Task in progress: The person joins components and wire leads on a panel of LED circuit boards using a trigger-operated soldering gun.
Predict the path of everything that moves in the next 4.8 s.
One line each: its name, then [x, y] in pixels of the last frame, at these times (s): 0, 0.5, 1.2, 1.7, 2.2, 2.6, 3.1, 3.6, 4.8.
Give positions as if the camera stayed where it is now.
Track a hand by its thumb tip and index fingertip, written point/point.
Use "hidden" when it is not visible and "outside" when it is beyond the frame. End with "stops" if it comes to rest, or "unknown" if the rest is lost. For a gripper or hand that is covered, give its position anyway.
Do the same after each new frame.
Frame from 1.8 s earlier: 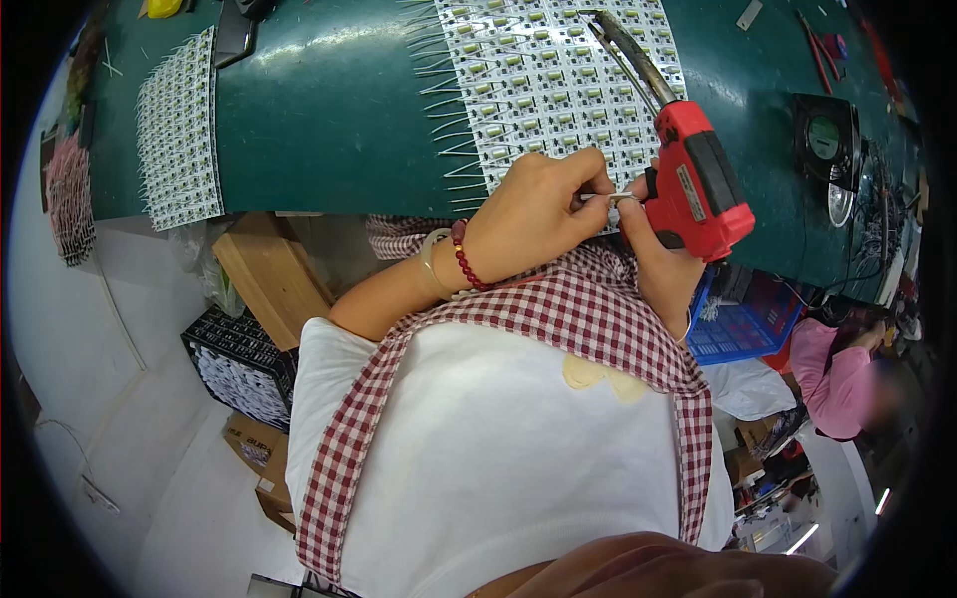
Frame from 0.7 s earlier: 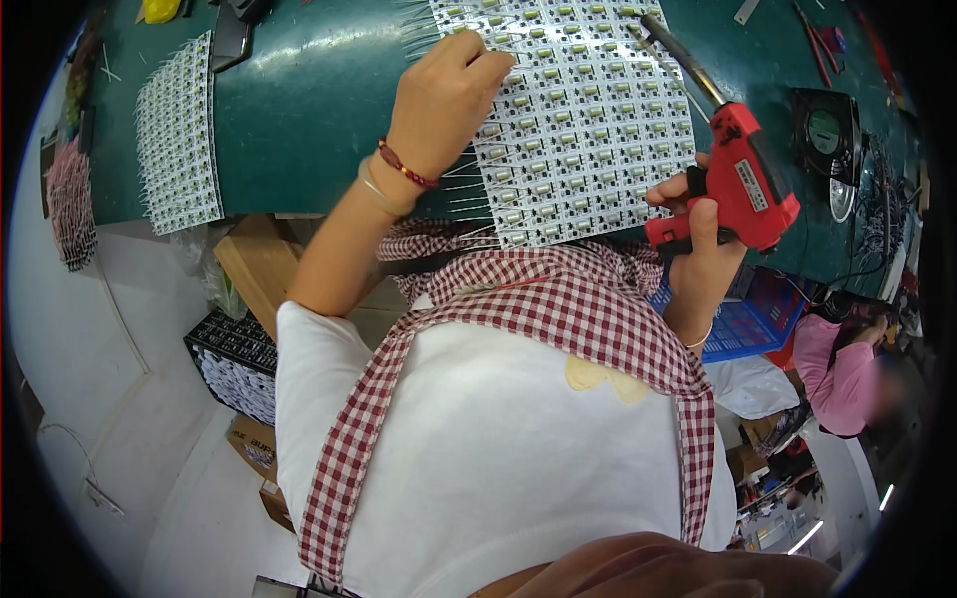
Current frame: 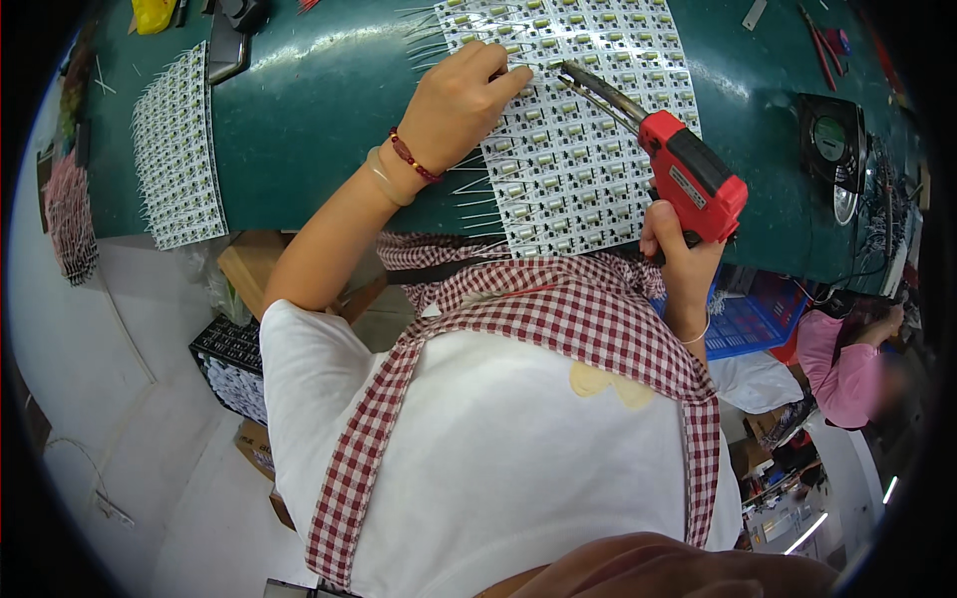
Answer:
red soldering gun: [677, 160] [665, 154] [679, 168] [665, 177] [670, 182] [680, 187] [672, 187] stops
right hand: [652, 201]/[657, 185] [642, 197]/[648, 189] [655, 209]/[654, 196] [642, 217]/[646, 214] [635, 227]/[647, 214] [650, 223]/[648, 232] [637, 230]/[646, 221] [634, 229]/[644, 220] [629, 226]/[641, 216]

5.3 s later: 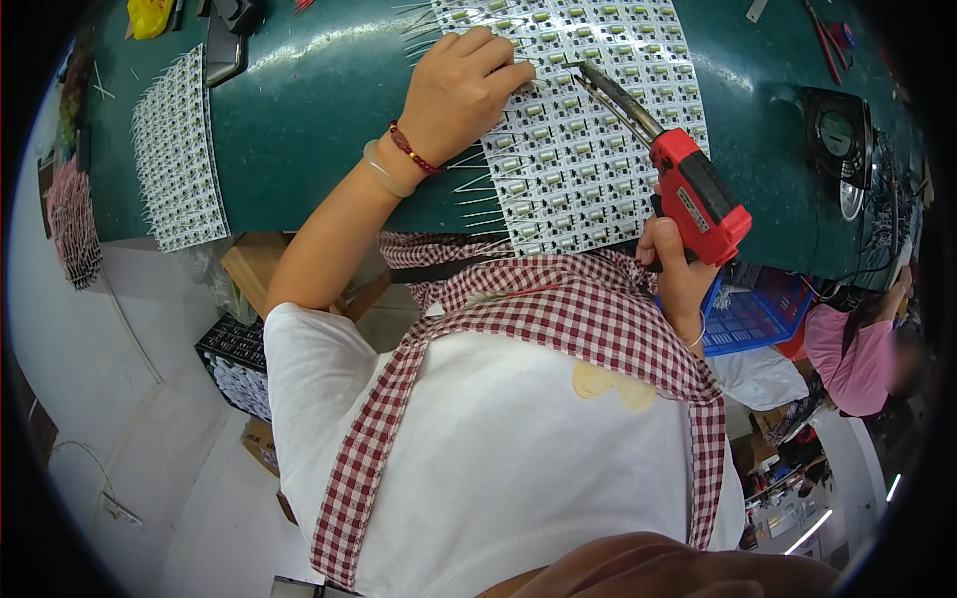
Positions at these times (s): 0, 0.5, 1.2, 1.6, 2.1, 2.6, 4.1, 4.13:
red soldering gun: [689, 179] [687, 184] [667, 189] [677, 192] [678, 205] [678, 215] stops
left hand: [508, 78]/[528, 72] [503, 90]/[530, 78] [507, 107]/[536, 93] [509, 106]/[537, 95] [510, 112]/[536, 100] [515, 115]/[536, 100] [518, 130]/[540, 117] [521, 130]/[543, 118]
right hand: [650, 222]/[655, 215] [649, 227]/[654, 222] [645, 223]/[643, 236] [649, 227]/[649, 218] [647, 244]/[649, 225] [644, 246]/[642, 246] [646, 257]/[645, 242] [645, 256]/[649, 233]

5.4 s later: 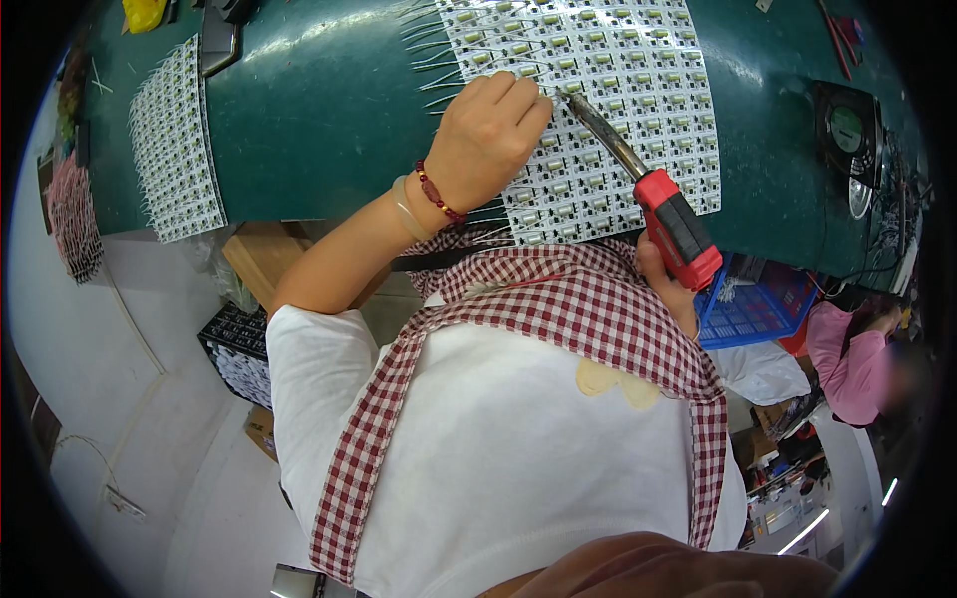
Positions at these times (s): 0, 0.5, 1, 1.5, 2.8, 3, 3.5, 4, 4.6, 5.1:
red soldering gun: [668, 214] [685, 220] [679, 229] [682, 232] [672, 231] [679, 235] [684, 244] stops
left hand: [526, 117]/[548, 105] [522, 115]/[545, 106] [521, 113]/[543, 108] [525, 115]/[547, 109] [534, 134]/[552, 126] stops
right hand: [632, 246]/[641, 238] [646, 251]/[645, 245] [639, 261]/[643, 252] [639, 262]/[643, 252] [635, 263]/[641, 250] [639, 264]/[642, 254] [644, 270]/[647, 259] stops

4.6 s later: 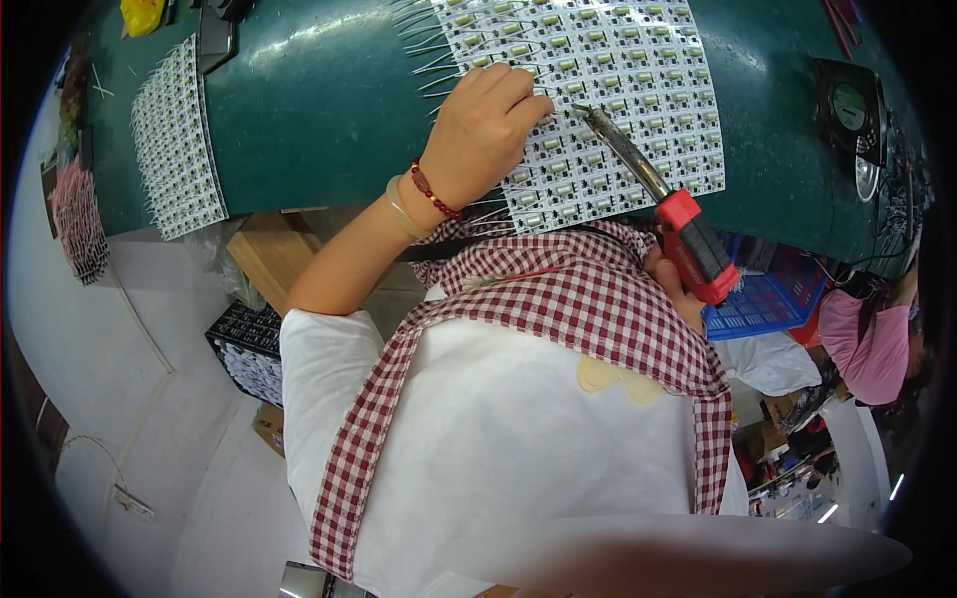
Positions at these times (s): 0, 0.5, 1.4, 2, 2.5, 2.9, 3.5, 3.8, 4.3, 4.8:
red soldering gun: [689, 232] [691, 233] [683, 235] [688, 238] [692, 245] [683, 243] [680, 245] [696, 249] [741, 227] [776, 181]
left hand: [527, 110]/[543, 109] [518, 117]/[540, 109] [533, 141]/[551, 131] [532, 145]/[549, 134] [535, 137]/[553, 128] [533, 139]/[557, 132] [534, 142]/[558, 133] [533, 143]/[555, 134] [532, 133]/[537, 125] [510, 62]/[509, 53]
right hand: [647, 258]/[651, 245] [651, 260]/[654, 249] [645, 261]/[650, 249] [653, 262]/[656, 253] [652, 272]/[656, 261] [649, 271]/[653, 261] [645, 274]/[651, 260] [655, 275]/[656, 267] [711, 255]/[706, 209] [762, 197]/[743, 165]

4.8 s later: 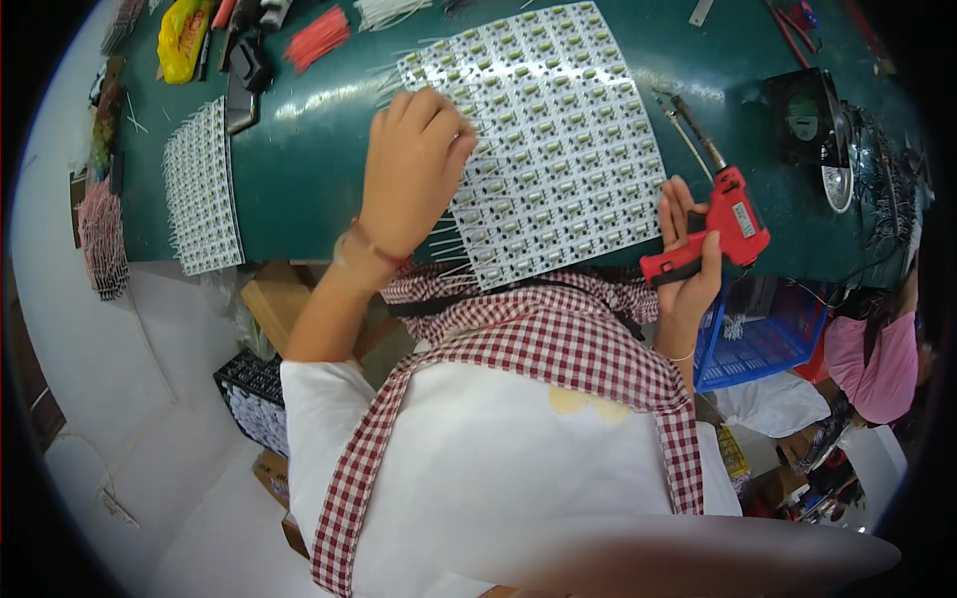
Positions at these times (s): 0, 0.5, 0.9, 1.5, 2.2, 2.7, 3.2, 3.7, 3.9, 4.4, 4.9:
red soldering gun: [731, 209] [725, 213] [722, 214] [721, 219] [725, 221] [725, 221] [726, 219] [728, 220] [739, 228] [699, 171] [683, 171]
bunch of short white wires: hidden hidden hidden hidden hidden hidden hidden hidden outside [619, 209] [604, 215]
left hand: [470, 136]/[467, 128] outside outside outside outside outside outside outside outside [607, 210]/[609, 204] [585, 210]/[596, 203]
right hand: [718, 227]/[698, 202] [704, 230]/[695, 194] [700, 232]/[689, 196] [700, 238]/[696, 196] [703, 237]/[693, 207] [704, 236]/[694, 210] [704, 235]/[695, 209] [706, 235]/[696, 211] [717, 243]/[707, 217] [643, 200]/[657, 172] [620, 206]/[639, 176]

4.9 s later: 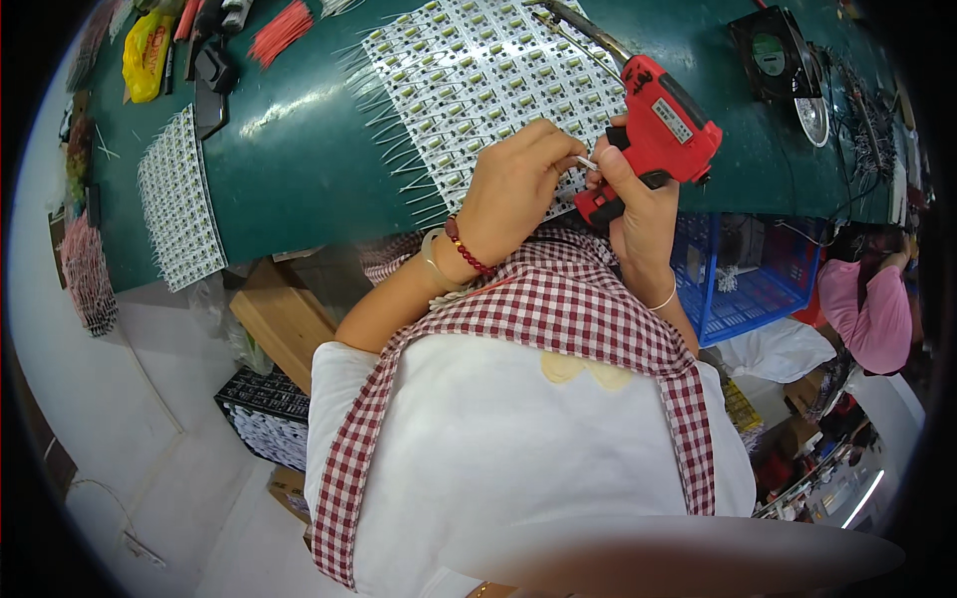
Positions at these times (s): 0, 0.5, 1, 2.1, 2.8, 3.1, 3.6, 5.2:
red soldering gun: [659, 111] [664, 125] [660, 114] [691, 117] [683, 169] [653, 199] [645, 221] [658, 216]
bunch of short white wires: [586, 163] [585, 172] [594, 183] [586, 146] [589, 204] [582, 236] [587, 244] hidden
left hand: [567, 162]/[577, 153] [566, 172]/[581, 163] [596, 230]/[613, 225] [575, 125]/[587, 121] [574, 201]/[585, 193] [570, 234]/[578, 221] [573, 250]/[581, 238] [474, 188]/[495, 173]
right hand: [601, 150]/[616, 122] [600, 164]/[621, 131] [614, 168]/[615, 124] [620, 137]/[641, 109] [614, 202]/[622, 176] [598, 241]/[605, 220] [590, 254]/[604, 236] [635, 256]/[631, 220]

